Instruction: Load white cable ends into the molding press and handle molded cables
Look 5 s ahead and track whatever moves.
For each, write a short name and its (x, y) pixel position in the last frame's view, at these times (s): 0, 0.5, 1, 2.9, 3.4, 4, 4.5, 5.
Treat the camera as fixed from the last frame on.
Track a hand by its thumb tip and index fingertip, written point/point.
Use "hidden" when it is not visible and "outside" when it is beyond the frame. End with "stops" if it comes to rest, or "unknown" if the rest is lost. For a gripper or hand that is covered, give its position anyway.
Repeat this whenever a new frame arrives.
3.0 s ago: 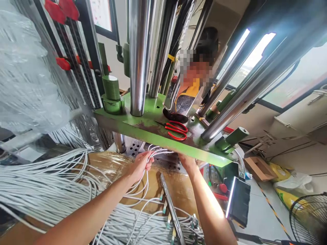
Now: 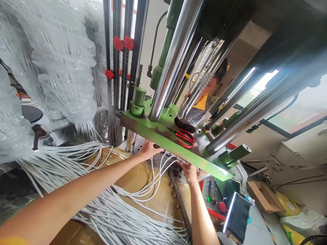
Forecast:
slotted metal fixture bar: (178, 199) (178, 199) (178, 199) hidden hidden (184, 211) (178, 190) (180, 196)
small bunch of white cables: (160, 170) (158, 168) (158, 170) hidden hidden (156, 176) stops
left hand: (163, 150)/(160, 147) (162, 147)/(160, 146) (163, 154)/(163, 155) unknown

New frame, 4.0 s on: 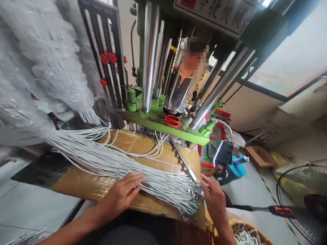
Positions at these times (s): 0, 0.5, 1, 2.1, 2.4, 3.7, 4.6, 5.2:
slotted metal fixture bar: (185, 163) (179, 153) (181, 154) (181, 154) (181, 154) (168, 162) stops
small bunch of white cables: hidden hidden (160, 162) (156, 192) (150, 187) (153, 186) (150, 168) (151, 177)
left hand: (138, 188)/(145, 181) (158, 173)/(158, 175) (163, 163)/(158, 170) (161, 194)/(161, 203) (161, 183)/(159, 192) (161, 184)/(168, 185) (162, 164)/(163, 165) (160, 170)/(166, 173)
right hand: (202, 182)/(200, 177) (189, 165)/(181, 156) (170, 167)/(166, 162) (171, 187)/(169, 167) (158, 183)/(151, 171) (168, 178)/(167, 170) (164, 178)/(166, 172) (165, 178)/(166, 171)

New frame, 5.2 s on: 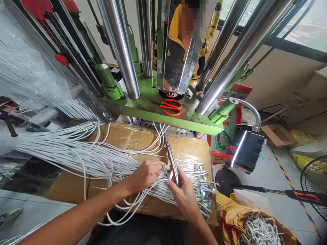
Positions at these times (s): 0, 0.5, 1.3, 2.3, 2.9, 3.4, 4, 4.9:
slotted metal fixture bar: (172, 159) (172, 159) (173, 162) (180, 162) (179, 162) (178, 163) (180, 169) (180, 169)
small bunch of white cables: (159, 136) (159, 136) (159, 136) (159, 136) (159, 136) (159, 136) (157, 123) (155, 124)
small bunch of white cables: (151, 178) (148, 162) (150, 172) (155, 166) (156, 166) (157, 165) (157, 168) (157, 168)
left hand: (162, 169)/(169, 171) (157, 154)/(160, 151) (162, 159)/(168, 161) (166, 153)/(168, 152) (167, 153)/(171, 152) (168, 150)/(170, 146) (158, 131)/(154, 114) (162, 123)/(161, 126)
right hand: (168, 179)/(169, 169) (167, 177)/(171, 166) (168, 178)/(170, 167) (176, 181)/(177, 168) (176, 182)/(176, 169) (175, 182)/(178, 168) (177, 116)/(178, 116) unknown

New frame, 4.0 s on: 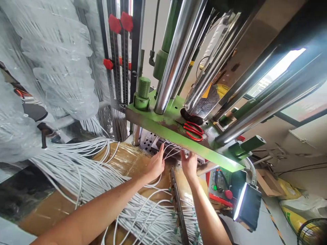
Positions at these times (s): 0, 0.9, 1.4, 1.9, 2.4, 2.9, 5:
slotted metal fixture bar: (179, 206) (179, 206) (179, 206) (179, 206) (179, 206) (179, 206) (176, 198)
slotted metal fixture bar: (176, 148) (180, 149) (179, 150) (173, 146) (192, 186) (190, 192) (186, 191)
small bunch of white cables: (166, 154) (166, 157) (165, 153) (169, 151) (205, 199) (209, 213) (118, 137)
small bunch of white cables: (156, 199) (156, 199) (156, 199) (156, 199) (156, 199) (156, 199) (154, 206)
left hand: (162, 160)/(163, 143) (169, 155)/(167, 157) (167, 154)/(167, 154) (161, 145)/(162, 153) (183, 182)/(177, 188) (183, 189)/(177, 195) (119, 120)/(118, 116)

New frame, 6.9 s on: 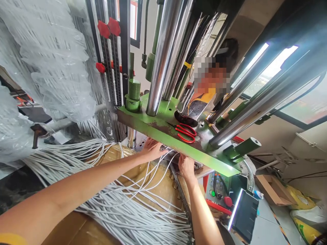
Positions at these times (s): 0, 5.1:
slotted metal fixture bar: (181, 194) (181, 181)
small bunch of white cables: (158, 167) (152, 171)
left hand: (166, 148)/(165, 144) (142, 198)/(146, 202)
right hand: (182, 155)/(180, 151) (196, 201)/(189, 183)

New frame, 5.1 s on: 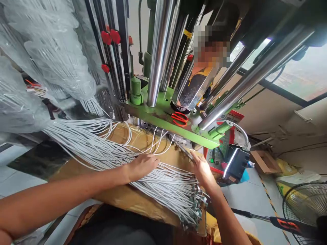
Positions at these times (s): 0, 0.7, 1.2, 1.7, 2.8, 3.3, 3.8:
slotted metal fixture bar: (184, 150) (186, 151) (186, 151) (183, 145) (174, 168) (175, 171) (175, 172)
small bunch of white cables: (161, 165) (162, 184) (159, 193) (152, 183) (159, 196) (161, 198) (159, 182)
left hand: (152, 163)/(155, 166) (149, 196)/(147, 196) (165, 199)/(154, 210) (164, 185)/(160, 188) (164, 195)/(171, 199) (163, 197)/(171, 198) (169, 185)/(168, 188)
right hand: (196, 165)/(190, 153) (184, 175)/(180, 175) (172, 196)/(167, 185) (193, 157)/(191, 149) (174, 189)/(175, 172) (174, 191)/(175, 173) (169, 192)/(176, 173)

